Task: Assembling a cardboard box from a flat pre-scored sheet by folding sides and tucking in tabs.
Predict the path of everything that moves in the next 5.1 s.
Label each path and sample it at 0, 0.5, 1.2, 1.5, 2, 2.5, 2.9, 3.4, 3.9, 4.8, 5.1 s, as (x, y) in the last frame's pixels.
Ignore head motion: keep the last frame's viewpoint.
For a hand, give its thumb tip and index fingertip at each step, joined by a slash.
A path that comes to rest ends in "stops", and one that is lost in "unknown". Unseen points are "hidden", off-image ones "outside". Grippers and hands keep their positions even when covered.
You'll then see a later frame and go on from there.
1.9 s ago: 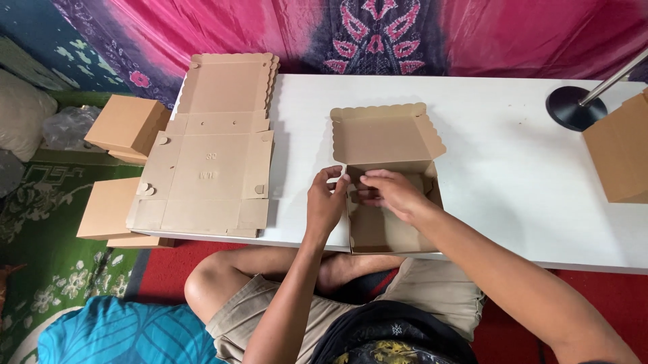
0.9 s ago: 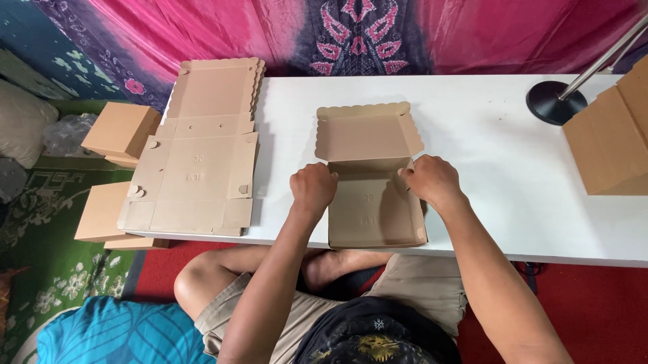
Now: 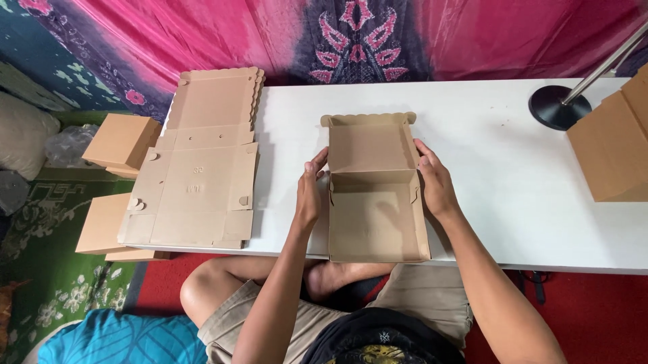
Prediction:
left hand: (307, 160)/(327, 147) (320, 167)/(339, 152) (314, 164)/(335, 152) (316, 162)/(339, 156) (321, 163)/(337, 153) (336, 137)/(305, 129) (324, 143)/(316, 129) (333, 128)/(326, 120) (322, 128)/(324, 108) (321, 137)/(327, 114) (322, 136)/(329, 112)
right hand: (423, 157)/(418, 140) (425, 155)/(405, 146) (423, 156)/(405, 150) (417, 157)/(400, 154) (417, 158)/(402, 156) (409, 139)/(417, 133) (409, 142)/(423, 121) (407, 129)/(401, 112) (412, 124)/(411, 98) (407, 119)/(402, 113) (414, 122)/(405, 102)

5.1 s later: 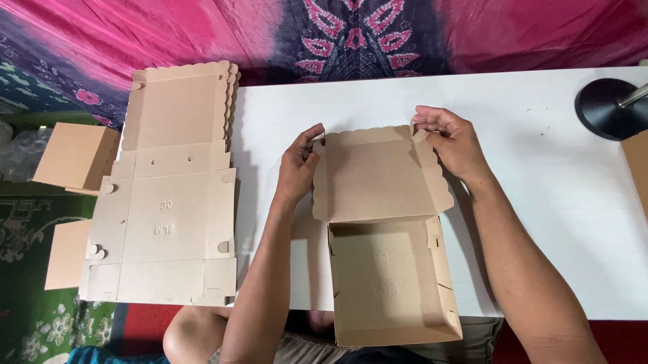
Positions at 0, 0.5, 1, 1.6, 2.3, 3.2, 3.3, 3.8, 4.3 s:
left hand: (313, 158)/(321, 128) (317, 145)/(324, 120) (306, 138)/(321, 119) (309, 133)/(308, 121) (327, 141)/(327, 135) (323, 134)/(327, 138) (322, 133)/(329, 145) (322, 134)/(329, 137) (312, 132)/(319, 129)
right hand: (428, 138)/(418, 111) (418, 131)/(402, 125) (431, 119)/(408, 119) (438, 113)/(429, 106) (423, 137)/(412, 126) (414, 130)/(410, 132) (413, 130)/(408, 136) (413, 128)/(410, 131) (425, 127)/(415, 118)

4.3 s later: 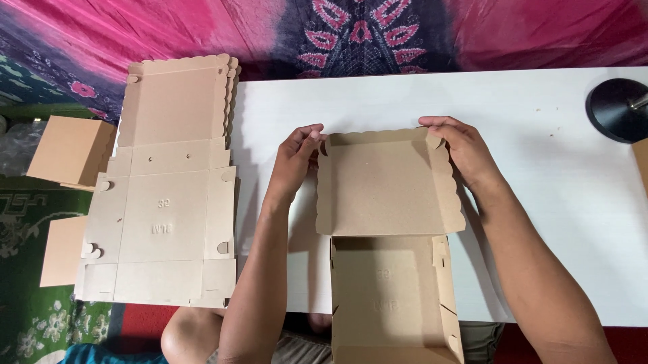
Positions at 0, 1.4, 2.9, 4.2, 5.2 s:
left hand: (316, 133)/(322, 130) (318, 144)/(332, 135) (329, 140)/(331, 135) (338, 135)/(344, 122) (421, 155)/(425, 144)
right hand: (432, 130)/(422, 120) (436, 125)/(416, 122) (424, 129)/(419, 123) (429, 145)/(421, 130) (435, 146)/(430, 131)

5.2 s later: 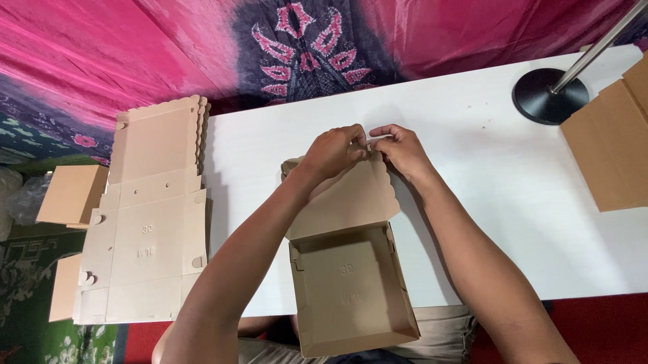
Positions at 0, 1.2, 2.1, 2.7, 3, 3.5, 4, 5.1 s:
left hand: (361, 156)/(363, 146) (360, 156)/(361, 148) (291, 150)/(299, 142) (279, 172)/(284, 166) (275, 171)/(278, 161) (283, 173)/(282, 164) (283, 173)/(278, 162) (279, 173)/(285, 167)
right hand: (374, 148)/(370, 135) (370, 145)/(367, 142) (378, 157)/(379, 145) (290, 172)/(289, 168) (289, 168)/(284, 161) (295, 173)/(285, 165) (290, 176)/(282, 170) (295, 170)/(292, 172)

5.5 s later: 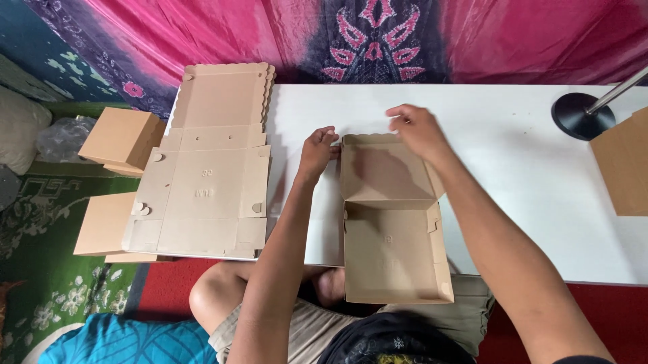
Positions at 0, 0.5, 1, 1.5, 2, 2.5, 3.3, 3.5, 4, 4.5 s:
brown cardboard box with scalloped lid: (393, 215) (389, 219) (390, 218) (391, 212) (390, 203) (400, 185) (409, 203) (407, 212) (400, 205) (395, 201)
left hand: (332, 132)/(333, 130) (339, 147)/(338, 146) (337, 143)/(338, 145) (347, 135)/(347, 134) (351, 118)/(354, 120) (349, 85)/(359, 79) (344, 165)/(352, 138) (342, 189)/(351, 160) (343, 225)/(349, 195) (343, 245)/(350, 209)
right hand: (396, 125)/(388, 115) (425, 140)/(428, 143) (426, 142)/(426, 145) (427, 135)/(426, 132) (429, 126)/(425, 132) (465, 88)/(453, 80) (482, 173)/(474, 146) (477, 195)/(471, 168) (454, 234)/(451, 213) (444, 247)/(439, 229)

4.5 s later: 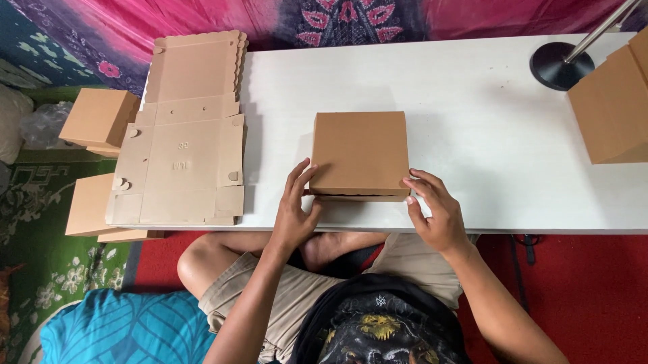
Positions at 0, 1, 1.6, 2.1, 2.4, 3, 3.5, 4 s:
left hand: (314, 202)/(316, 166) (322, 202)/(321, 180) (335, 211)/(323, 188) (357, 149)/(354, 129) (356, 150)/(342, 127) (336, 147)/(317, 124) (309, 108)/(302, 104) (323, 124)/(312, 120)
right hand: (411, 198)/(405, 181) (408, 193)/(413, 174) (406, 208)/(410, 183) (365, 147)/(373, 122) (377, 146)/(388, 123) (399, 141)/(402, 119) (408, 108)/(409, 94) (400, 120)/(402, 103)

